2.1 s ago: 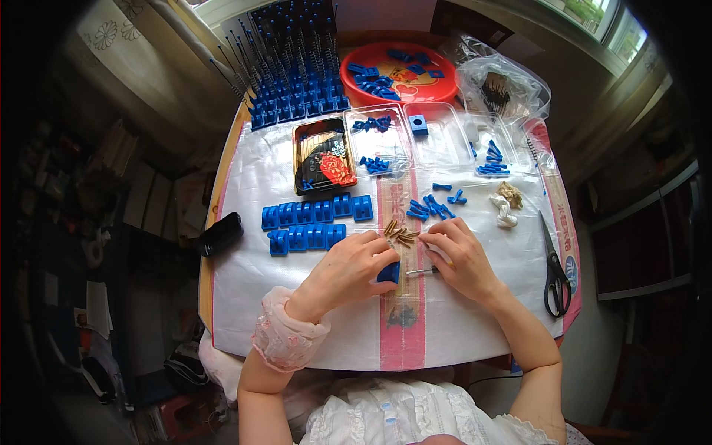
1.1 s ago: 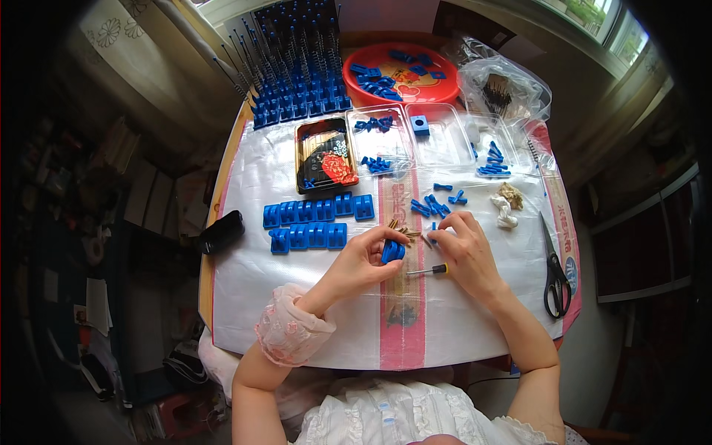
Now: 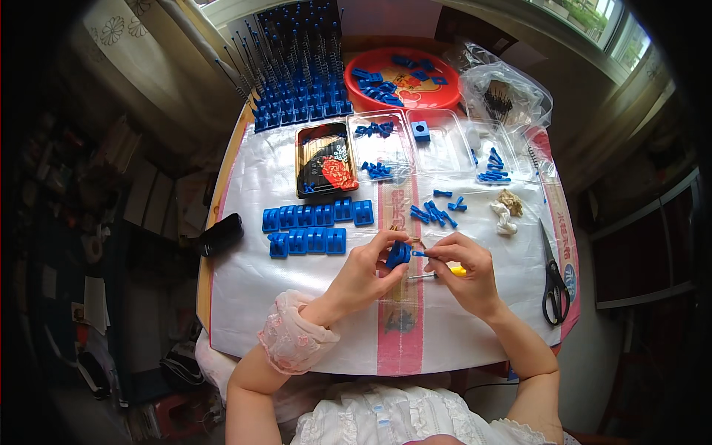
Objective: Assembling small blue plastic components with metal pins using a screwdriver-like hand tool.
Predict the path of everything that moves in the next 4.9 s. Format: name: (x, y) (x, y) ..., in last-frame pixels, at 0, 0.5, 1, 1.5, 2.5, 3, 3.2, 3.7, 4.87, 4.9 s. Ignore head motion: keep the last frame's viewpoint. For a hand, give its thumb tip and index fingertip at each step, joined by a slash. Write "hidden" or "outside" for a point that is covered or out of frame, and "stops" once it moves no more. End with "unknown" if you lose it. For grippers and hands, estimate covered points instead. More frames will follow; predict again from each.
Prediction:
small blue plastic lever: (419, 254) (411, 255) (419, 263) (395, 234) (390, 237) (388, 235) (387, 234) (390, 235) stops
brass pin: hidden hidden hidden hidden hidden (417, 241) (418, 244) (422, 249) (421, 260) (420, 260)
left hand: (404, 268)/(406, 240) (407, 274)/(411, 244) (412, 272)/(416, 252) (387, 239)/(399, 236) (386, 241)/(398, 239) (385, 239)/(402, 229) (384, 238)/(402, 226) (386, 239)/(398, 234) (392, 247)/(402, 243) (392, 246)/(403, 243)

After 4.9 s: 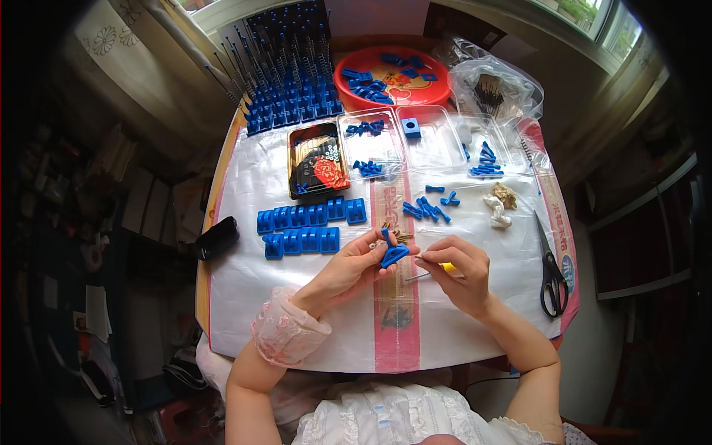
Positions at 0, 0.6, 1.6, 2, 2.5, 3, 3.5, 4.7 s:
small blue plastic lever: (386, 236) (395, 243) (397, 246) (398, 247) (402, 250) (404, 248) (402, 247) (412, 243)
left hand: (386, 243)/(396, 239) (391, 250)/(401, 246) (396, 253)/(401, 245) (397, 255)/(401, 246) (398, 257)/(403, 248) (399, 256)/(403, 248) (398, 255)/(403, 246) (402, 264)/(407, 246)
right hand: (425, 259)/(429, 256) (419, 268)/(419, 260) (416, 273)/(417, 267) (415, 268)/(422, 264) (413, 270)/(422, 266) (414, 268)/(422, 262) (414, 268)/(420, 260) (417, 262)/(418, 250)

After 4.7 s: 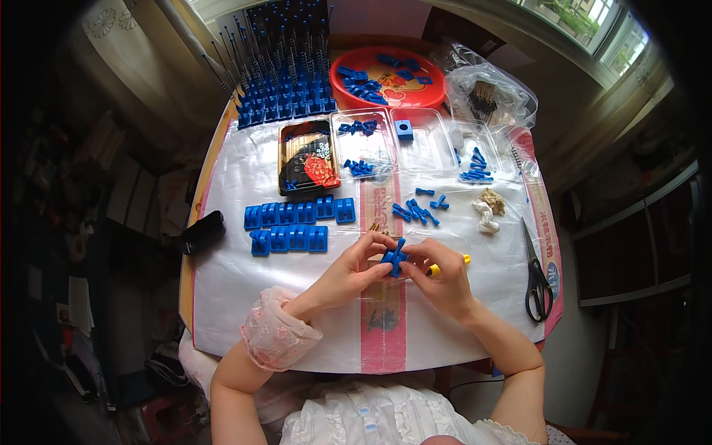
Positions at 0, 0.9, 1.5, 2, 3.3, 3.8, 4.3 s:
blue plastic base block: (394, 261) (403, 257) (406, 261) (403, 261) (408, 260) (397, 247) (400, 252)
small blue plastic lever: (400, 245) (416, 244) (416, 248) (415, 248) (419, 249) (406, 234) (413, 240)
left hand: (391, 265)/(396, 248) (379, 248)/(377, 236) (356, 244)/(356, 241) (369, 244)/(370, 237) (396, 267)/(401, 251) (385, 250)/(390, 236) (390, 256)/(394, 239)
right hand: (405, 263)/(407, 252) (408, 265)/(412, 236) (410, 269)/(411, 241) (407, 271)/(409, 241) (408, 270)/(414, 239) (414, 261)/(422, 237) (410, 264)/(415, 259)

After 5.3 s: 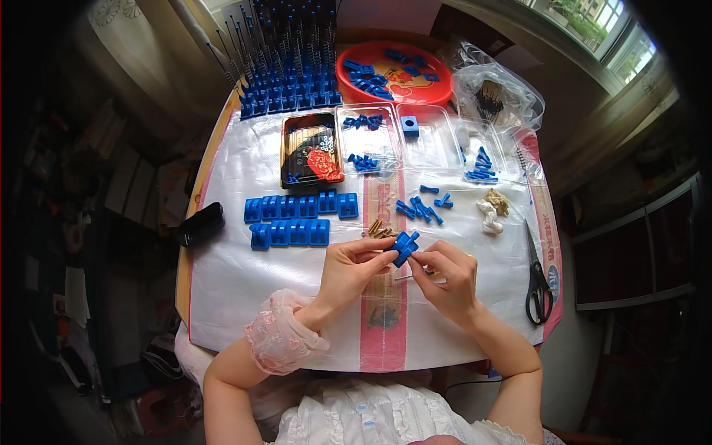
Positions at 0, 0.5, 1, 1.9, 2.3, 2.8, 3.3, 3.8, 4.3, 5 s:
blue plastic base block: (403, 249) (403, 248) (401, 248) (402, 247) (402, 249) (392, 235) (383, 229) (383, 226) stops
small blue plastic lever: (414, 236) (413, 235) (411, 235) (413, 234) (413, 237) (402, 222) (392, 213) (393, 212) (389, 210) (387, 207)
yellow-handled screwdriver: (431, 274) (431, 274) (431, 274) (431, 274) (431, 274) (431, 274) (432, 271) (430, 250) stops
left hand: (392, 253)/(395, 236) (391, 253)/(394, 236) (390, 253)/(393, 237) (390, 253)/(393, 236) (391, 253)/(395, 237) (380, 240)/(383, 223) (373, 232)/(375, 216) (374, 230)/(377, 214) (370, 228)/(374, 213) (368, 227)/(371, 211)
right hand: (414, 262)/(418, 259) (414, 260)/(419, 257) (413, 260)/(418, 256) (414, 258)/(418, 254) (413, 260)/(418, 257) (422, 257)/(430, 250) (438, 279)/(443, 266) (427, 258)/(442, 246) stops

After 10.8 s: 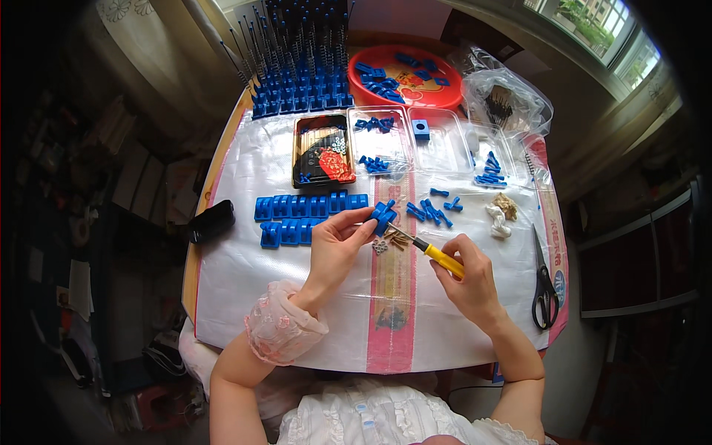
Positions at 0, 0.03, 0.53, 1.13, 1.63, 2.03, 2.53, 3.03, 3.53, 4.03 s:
right hand: (433, 263)/(445, 249) (433, 263)/(445, 251) (434, 259)/(443, 242) (440, 258)/(447, 253) (432, 267)/(451, 256) (429, 261)/(443, 267) (420, 280)/(437, 265) (429, 256)/(439, 251) (432, 256)/(443, 251) (432, 257)/(443, 244)

